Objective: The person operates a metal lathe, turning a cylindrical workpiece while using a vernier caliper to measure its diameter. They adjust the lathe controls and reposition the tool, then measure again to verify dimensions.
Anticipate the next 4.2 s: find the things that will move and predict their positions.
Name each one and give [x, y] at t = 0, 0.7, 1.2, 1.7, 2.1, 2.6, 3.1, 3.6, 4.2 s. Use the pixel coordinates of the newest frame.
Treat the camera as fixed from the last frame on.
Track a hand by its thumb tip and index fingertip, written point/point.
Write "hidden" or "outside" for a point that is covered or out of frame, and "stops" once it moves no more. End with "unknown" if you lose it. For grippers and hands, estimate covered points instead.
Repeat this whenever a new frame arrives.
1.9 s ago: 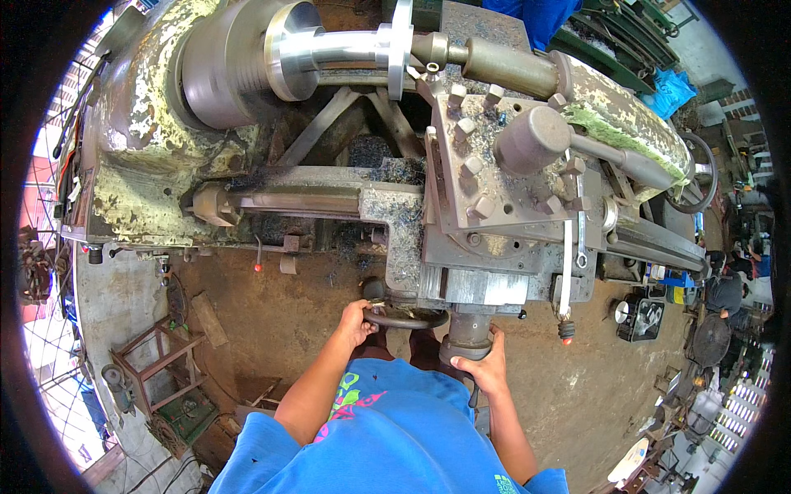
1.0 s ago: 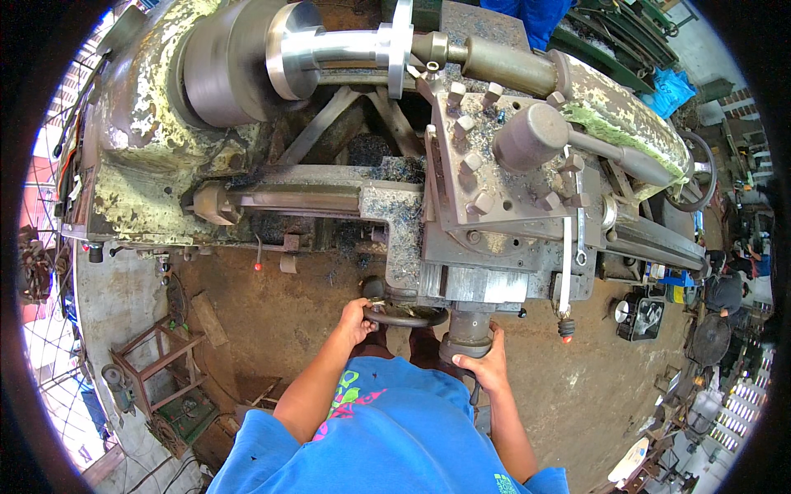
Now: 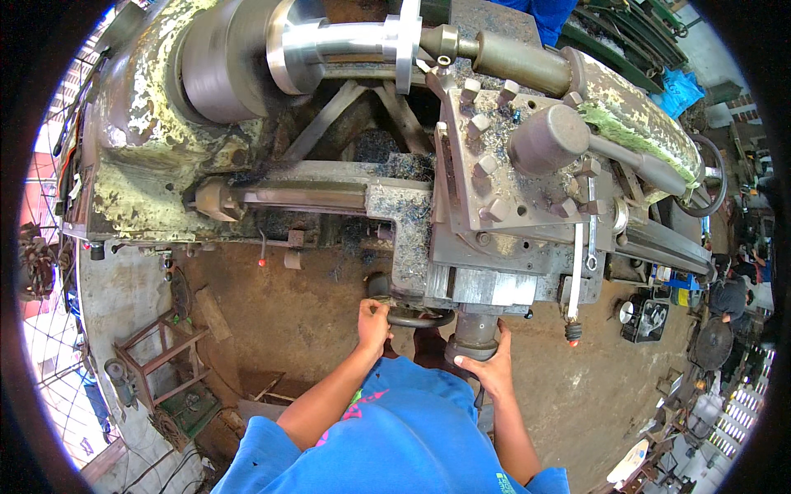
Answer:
feed lever with black ball knob: [529, 314] [529, 314] [529, 314] [528, 315] [528, 315] [511, 319] [508, 312] stops
left hand: [385, 306]/[380, 307] [381, 303]/[379, 303] [386, 306]/[363, 301] [384, 305]/[380, 308] [386, 308]/[373, 308] [385, 305]/[368, 306] [409, 318]/[361, 303] [404, 318]/[359, 301] [397, 317]/[364, 302]
right hand: [457, 358]/[497, 322] [459, 358]/[492, 328] [484, 343]/[492, 323] [527, 311]/[519, 313] [528, 311]/[518, 314] [516, 304]/[509, 305] [502, 310]/[508, 307] [502, 307]/[513, 304] [498, 310]/[497, 303]

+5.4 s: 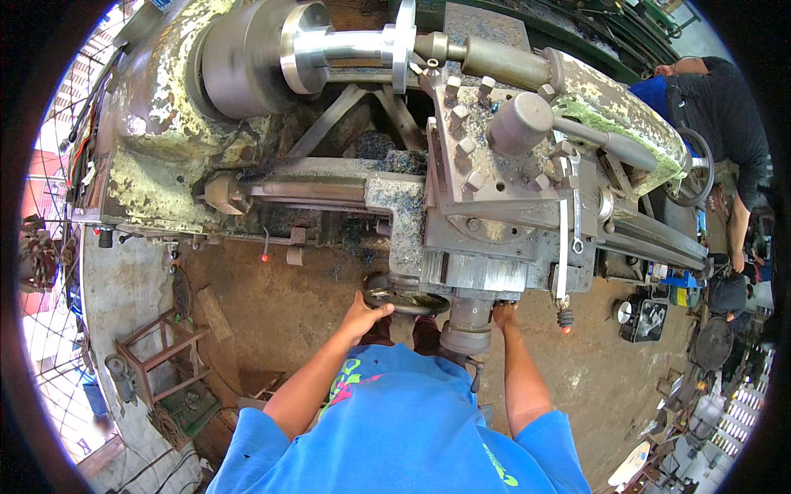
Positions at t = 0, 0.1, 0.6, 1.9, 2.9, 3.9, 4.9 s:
left hand: [388, 305]/[372, 294] [388, 305]/[373, 295] [390, 304]/[363, 292] [393, 301]/[350, 290] [320, 367]/[311, 368] outside [385, 339]/[379, 333]
right hand: [489, 310]/[494, 304] [490, 308]/[494, 302] [491, 306]/[492, 297] [512, 301]/[517, 297] [575, 266]/[579, 268] [578, 268]/[581, 267] [580, 275]/[581, 276]

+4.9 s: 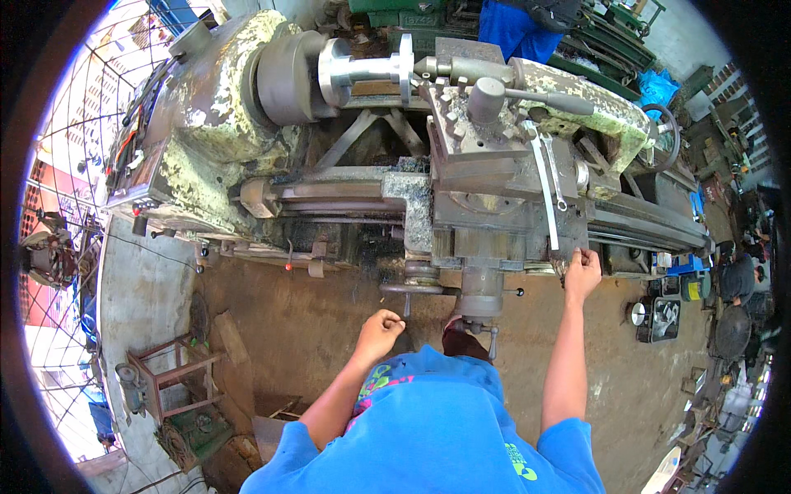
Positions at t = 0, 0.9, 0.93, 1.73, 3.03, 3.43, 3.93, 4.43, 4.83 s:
left hand: [404, 324]/[397, 321] [418, 292]/[375, 286] [418, 292]/[375, 286] [413, 292]/[374, 288] [401, 283]/[391, 294] [397, 286]/[389, 294] stops
right hand: [578, 250]/[579, 252] [579, 254]/[578, 257] [579, 254]/[578, 257] [582, 256]/[581, 258] [524, 293]/[517, 295] stops

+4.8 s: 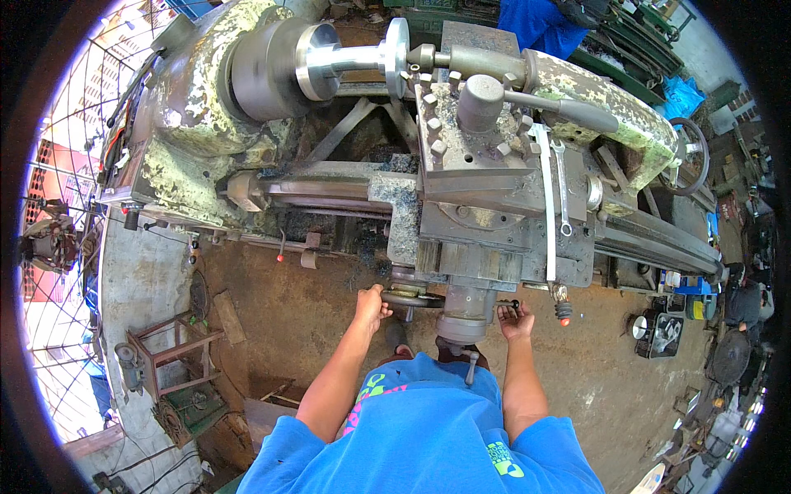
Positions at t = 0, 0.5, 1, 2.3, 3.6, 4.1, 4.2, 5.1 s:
right hand: [524, 301]/[516, 304] [526, 301]/[517, 305] [533, 302]/[521, 303] [572, 284]/[571, 294] [502, 330]/[513, 319] [466, 333]/[463, 317] stops

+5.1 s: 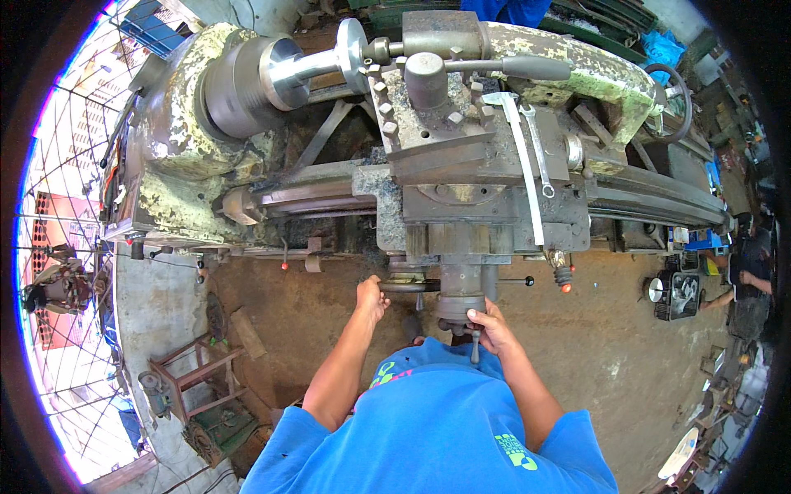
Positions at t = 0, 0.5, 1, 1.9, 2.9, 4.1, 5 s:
left hand: [377, 277]/[379, 282] [379, 276]/[381, 281] [379, 275]/[382, 282] [376, 268]/[380, 275] [382, 264]/[382, 270] [400, 297]/[396, 295] [442, 329]/[438, 321]
right hand: [467, 314]/[464, 296] [468, 311]/[464, 296] [469, 310]/[464, 296] [466, 302]/[483, 278] [483, 300]/[481, 286] [584, 279]/[584, 282] [563, 276]/[565, 277]

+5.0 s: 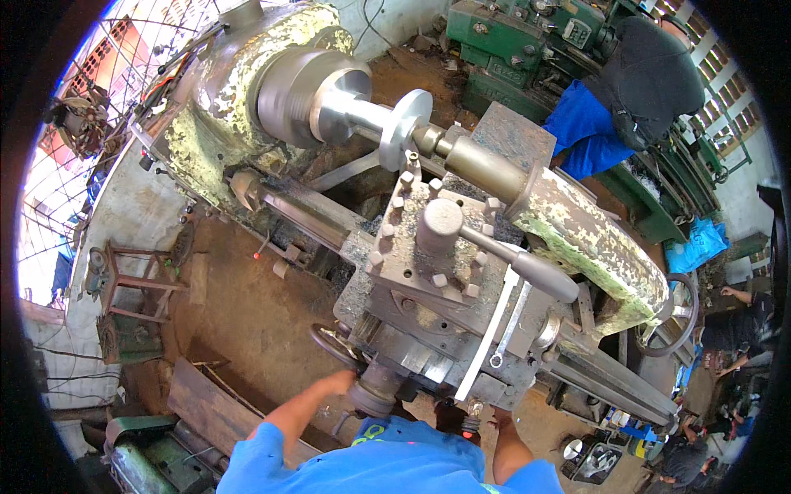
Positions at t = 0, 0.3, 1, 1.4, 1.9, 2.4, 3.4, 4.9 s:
steel vernier caliper: [496, 321] [496, 321] [506, 305] [655, 242] [523, 130] [421, 82] [415, 112] [409, 107]
left hand: [355, 392]/[356, 383] [347, 363]/[329, 361] [470, 356]/[456, 354] [589, 339]/[593, 327] [455, 44]/[438, 45] [430, 75]/[405, 62] [389, 123]/[386, 120] [369, 129]/[365, 121]
right hand: [489, 403]/[490, 404] [493, 395]/[492, 400] [612, 424]/[596, 409] [687, 303]/[663, 277] [488, 10]/[479, 9] [442, 79]/[437, 60] [439, 95]/[442, 90] [429, 102]/[427, 99]

